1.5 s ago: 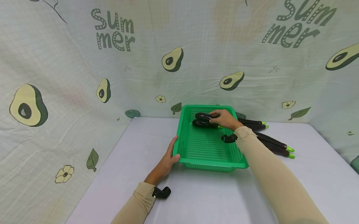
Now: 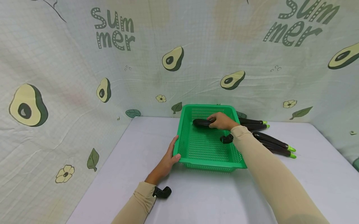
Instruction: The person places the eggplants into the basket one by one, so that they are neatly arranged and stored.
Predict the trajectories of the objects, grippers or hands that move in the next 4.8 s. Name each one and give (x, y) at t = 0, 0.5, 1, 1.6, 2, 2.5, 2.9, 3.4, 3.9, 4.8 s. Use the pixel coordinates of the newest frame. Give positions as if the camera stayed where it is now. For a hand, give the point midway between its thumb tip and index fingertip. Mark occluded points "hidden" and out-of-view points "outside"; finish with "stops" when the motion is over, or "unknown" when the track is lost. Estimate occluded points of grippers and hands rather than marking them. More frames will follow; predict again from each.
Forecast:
right hand: (210, 123) (209, 124) (209, 125) (210, 126) (210, 126) (210, 123) (214, 116) (230, 111) (243, 115) (256, 127)

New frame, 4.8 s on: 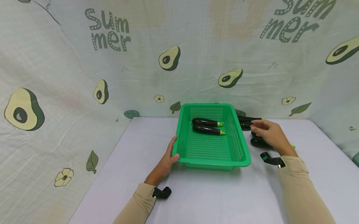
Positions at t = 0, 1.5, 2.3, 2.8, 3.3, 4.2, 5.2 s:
right hand: (255, 125) (279, 135) (279, 138) (277, 143) (274, 145) (270, 146) (269, 142)

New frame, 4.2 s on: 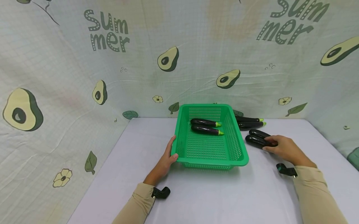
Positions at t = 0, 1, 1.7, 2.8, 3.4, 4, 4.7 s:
dark purple eggplant with green stem: (265, 144) (263, 140) (264, 138) (262, 134) (257, 130) (251, 125) (244, 120)
right hand: (267, 146) (267, 141) (268, 138) (268, 135) (263, 131) (257, 126) (249, 120)

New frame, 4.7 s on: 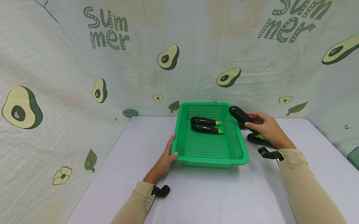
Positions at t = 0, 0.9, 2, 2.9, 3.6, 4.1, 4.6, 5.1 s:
dark purple eggplant with green stem: (244, 119) (233, 113) (216, 113) (205, 113) (203, 114) (204, 116) (204, 119) (205, 122)
right hand: (249, 119) (238, 112) (219, 112) (208, 112) (205, 114) (206, 116) (205, 119) (206, 121)

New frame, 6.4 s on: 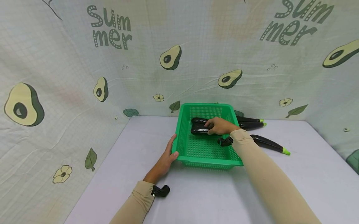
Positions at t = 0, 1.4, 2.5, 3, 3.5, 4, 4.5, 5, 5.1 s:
right hand: (208, 130) (208, 131) (208, 132) (208, 132) (210, 123) (221, 116) (236, 117) (243, 120) (245, 120)

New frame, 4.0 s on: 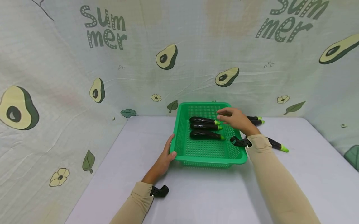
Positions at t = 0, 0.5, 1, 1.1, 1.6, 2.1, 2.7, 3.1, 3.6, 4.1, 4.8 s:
right hand: (219, 115) (234, 116) (241, 118) (243, 118) (251, 124) (266, 129) (272, 133) (273, 138) (273, 141) stops

